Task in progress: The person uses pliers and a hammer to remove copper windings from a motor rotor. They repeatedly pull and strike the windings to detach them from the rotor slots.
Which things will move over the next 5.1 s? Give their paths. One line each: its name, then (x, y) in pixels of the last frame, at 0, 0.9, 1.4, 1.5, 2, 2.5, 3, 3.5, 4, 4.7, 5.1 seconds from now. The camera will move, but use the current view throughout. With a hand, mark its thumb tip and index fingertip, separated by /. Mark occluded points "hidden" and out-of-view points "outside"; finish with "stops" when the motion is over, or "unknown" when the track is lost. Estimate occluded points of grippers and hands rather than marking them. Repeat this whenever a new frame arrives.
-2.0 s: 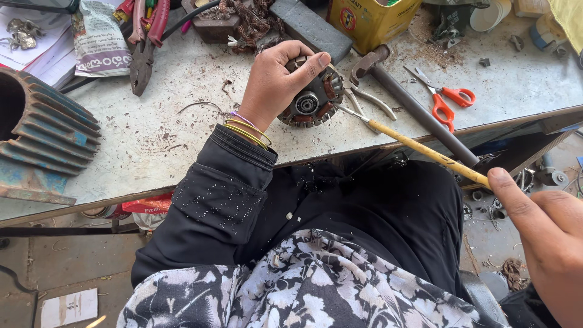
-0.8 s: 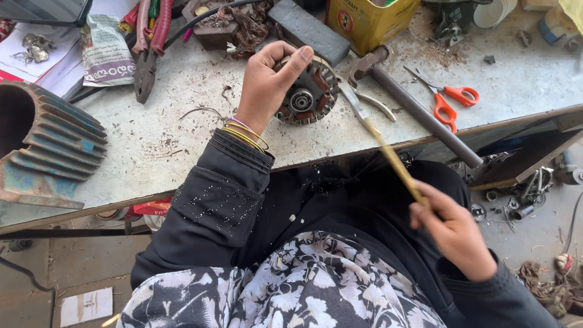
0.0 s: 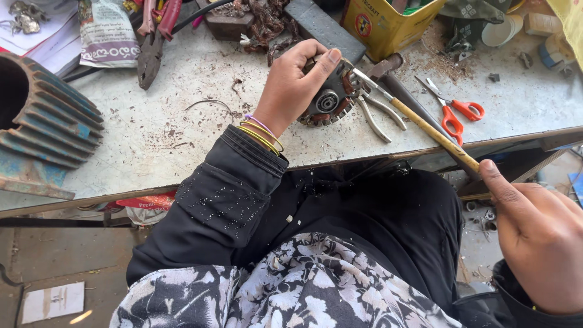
slotted motor rotor with shaft and copper windings: (328, 93) (325, 91) (329, 92) (327, 92) (324, 96) (324, 95) (316, 85) (317, 99) (318, 102) (316, 103) (323, 109)
long screwdriver with yellow shaft and green handle: (450, 147) (422, 142) (475, 120) (478, 114) (474, 99) stops
silver needle-nose pliers: (370, 106) (370, 106) (370, 106) (370, 106) (370, 106) (364, 105) (384, 142) (353, 165) (357, 164) (367, 161) (364, 169)
left hand: (336, 54)/(333, 66) (338, 54)/(326, 72) (341, 56)/(329, 70) (341, 59)/(329, 73) (344, 62)/(330, 74) (341, 62)/(331, 73) (310, 35)/(311, 53) (320, 47)/(319, 66) (327, 51)/(324, 69) (333, 60)/(323, 78) (346, 76)/(334, 89)
right hand: (498, 199)/(480, 160) (456, 190)/(445, 158) (511, 171)/(504, 145) (513, 151)/(508, 132) (498, 114)/(493, 100) (383, 108)/(375, 92) (400, 152)/(396, 142) (352, 198)/(360, 162) (365, 165)/(353, 155) (378, 154)/(370, 146) (374, 162)/(368, 152)

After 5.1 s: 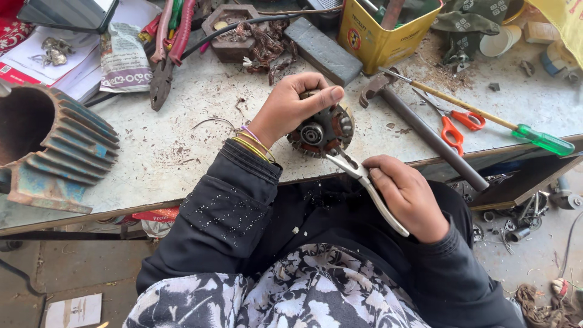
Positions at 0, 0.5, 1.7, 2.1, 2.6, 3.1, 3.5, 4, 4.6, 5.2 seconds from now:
slotted motor rotor with shaft and copper windings: (320, 126) (321, 130) (327, 130) (327, 133) (319, 111) (302, 120) (290, 147) (303, 155) (298, 160) (304, 159)
silver needle-nose pliers: (365, 181) (364, 182) (371, 181) (372, 193) (420, 211) (444, 205) (436, 207) (423, 213) (391, 227) (378, 222)
left hand: (340, 94)/(330, 106) (341, 100)/(328, 112) (351, 105)/(335, 109) (344, 108)/(338, 110) (321, 76)/(323, 65) (322, 127)/(283, 100) (304, 163)/(283, 112) (326, 141)/(307, 140) (311, 137)/(307, 129) (317, 146)/(311, 141)
right hand: (372, 175)/(367, 165) (361, 196)/(369, 181) (374, 196)/(369, 172) (370, 209)/(368, 181) (418, 234)/(407, 209) (441, 225)/(429, 196) (434, 225)/(421, 198) (422, 229)/(411, 199) (395, 242)/(386, 204) (383, 238)/(377, 212)

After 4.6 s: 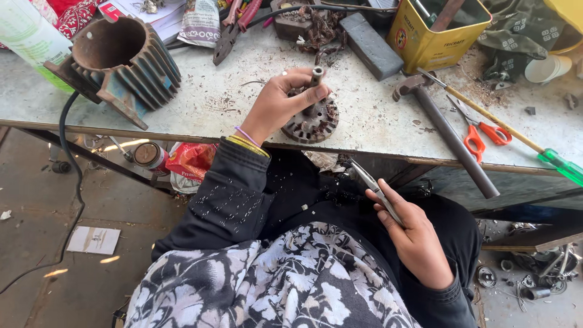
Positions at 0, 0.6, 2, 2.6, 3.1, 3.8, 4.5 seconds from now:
silver needle-nose pliers: (378, 194) (368, 186) (363, 160) (352, 159) (355, 135) (347, 146) (348, 151)
left hand: (325, 93)/(325, 93) (330, 108)/(327, 107) (335, 121)/(322, 112) (324, 109)/(318, 109) (310, 85)/(312, 103) (320, 103)/(315, 101) (313, 103)/(313, 103)
right hand: (380, 213)/(380, 178) (371, 209)/(370, 181) (371, 175)/(367, 155) (346, 172)/(357, 142) (365, 147)/(355, 119) (351, 164)/(350, 134) (356, 172)/(349, 131)

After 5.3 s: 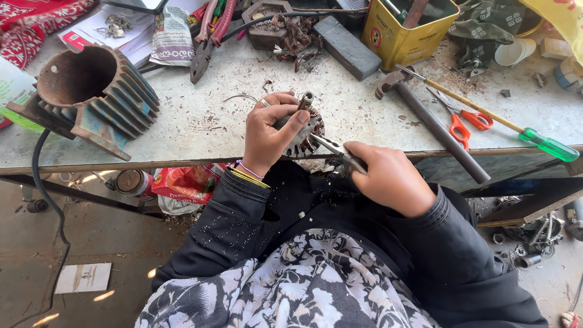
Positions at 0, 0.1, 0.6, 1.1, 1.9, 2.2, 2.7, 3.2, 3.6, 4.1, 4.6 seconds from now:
silver needle-nose pliers: (347, 158) (348, 157) (339, 168) (322, 175) (331, 165) (340, 156) (341, 145) (346, 146) (345, 158) (353, 164) (335, 147)
left hand: (309, 116)/(303, 112) (309, 116)/(303, 111) (305, 110)/(303, 112) (304, 112)/(301, 111) (306, 113)/(300, 109) (300, 112)/(299, 106) (295, 100)/(296, 107) (294, 95)/(296, 103) (297, 97)/(296, 105) (303, 105)/(297, 105) (315, 117)/(301, 111)
right hand: (352, 169)/(345, 145) (353, 168)/(346, 145) (347, 184)/(346, 156) (323, 202)/(328, 169) (330, 183)/(335, 162) (338, 165)/(343, 149) (339, 154)/(347, 144) (366, 161)/(344, 128) (359, 164)/(349, 138) (358, 166)/(360, 159) (337, 145)/(339, 140)

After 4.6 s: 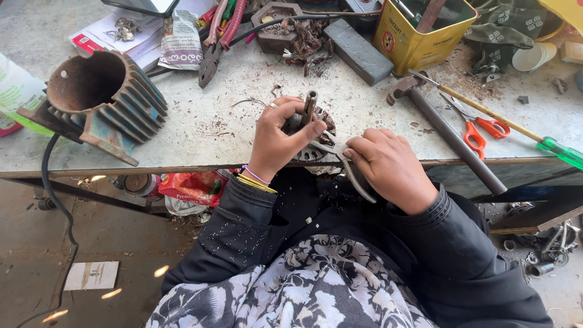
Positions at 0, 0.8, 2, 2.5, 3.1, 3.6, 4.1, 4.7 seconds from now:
slotted motor rotor with shaft and copper windings: (309, 131) (312, 131) (309, 129) (310, 138) (306, 138) (303, 127) (306, 136) (308, 143)
silver needle-nose pliers: (346, 158) (344, 156) (355, 144) (353, 157) (352, 160) (347, 138) (349, 159) (351, 169)
left hand: (326, 127)/(311, 120) (324, 122)/(315, 113) (322, 115)/(315, 114) (326, 127)/(318, 120) (319, 120)/(314, 125) (311, 106)/(306, 115) (318, 120)/(311, 120) (321, 128)/(316, 124)
right hand: (348, 155)/(350, 150) (351, 181)/(352, 150) (354, 152)/(358, 135) (351, 172)/(357, 156) (357, 171)/(356, 148) (359, 144)/(352, 127) (355, 175)/(352, 153) (354, 191)/(353, 155)

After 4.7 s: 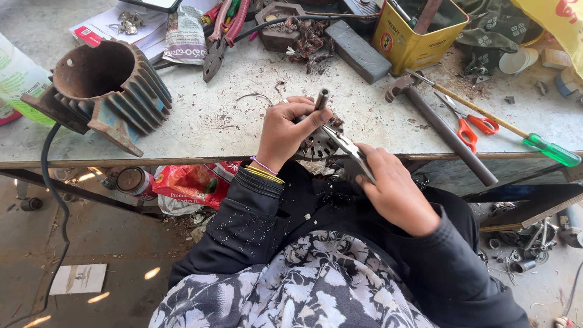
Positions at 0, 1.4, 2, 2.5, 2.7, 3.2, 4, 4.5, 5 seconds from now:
slotted motor rotor with shaft and copper windings: (315, 132) (318, 125) (318, 129) (327, 120) (325, 115) (324, 114) (325, 113) (322, 106) (325, 107)
silver needle-nose pliers: (356, 157) (352, 184) (344, 166) (359, 152) (360, 141) (358, 141) (355, 134) (354, 128) (358, 132)
left hand: (329, 116)/(322, 115) (321, 108)/(317, 103) (331, 122)/(321, 106) (342, 142)/(325, 95) (341, 135)/(319, 94) (341, 135)/(320, 94) (340, 128)/(319, 90) (339, 123)/(319, 87) (344, 125)/(322, 87)
right hand: (359, 179)/(358, 144) (370, 197)/(353, 178) (365, 172)/(346, 159) (370, 159)/(361, 143) (359, 157)/(363, 127) (360, 164)/(365, 129) (367, 138)/(364, 127) (357, 158)/(361, 119) (362, 152)/(360, 121)

